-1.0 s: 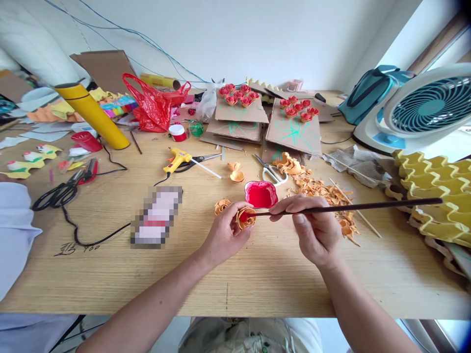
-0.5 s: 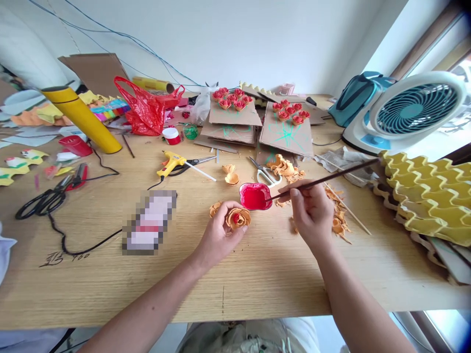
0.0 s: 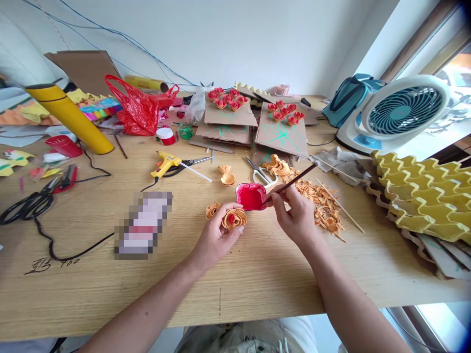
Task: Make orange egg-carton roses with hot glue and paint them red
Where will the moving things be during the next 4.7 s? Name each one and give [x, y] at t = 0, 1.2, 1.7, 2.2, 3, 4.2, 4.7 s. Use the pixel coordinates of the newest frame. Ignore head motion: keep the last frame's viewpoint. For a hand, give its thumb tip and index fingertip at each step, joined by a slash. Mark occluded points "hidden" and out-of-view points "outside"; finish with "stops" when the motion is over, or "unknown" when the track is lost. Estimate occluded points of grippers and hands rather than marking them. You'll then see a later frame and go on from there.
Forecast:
long dark paintbrush: [290, 183] [314, 232] [320, 235] [325, 229] [327, 213] [334, 211] [328, 223]
right hand: [272, 195]/[271, 199] [264, 231]/[260, 229] [269, 234]/[263, 232] [272, 229]/[268, 227] [281, 219]/[277, 221] [287, 215]/[281, 216] [279, 226]/[273, 223]

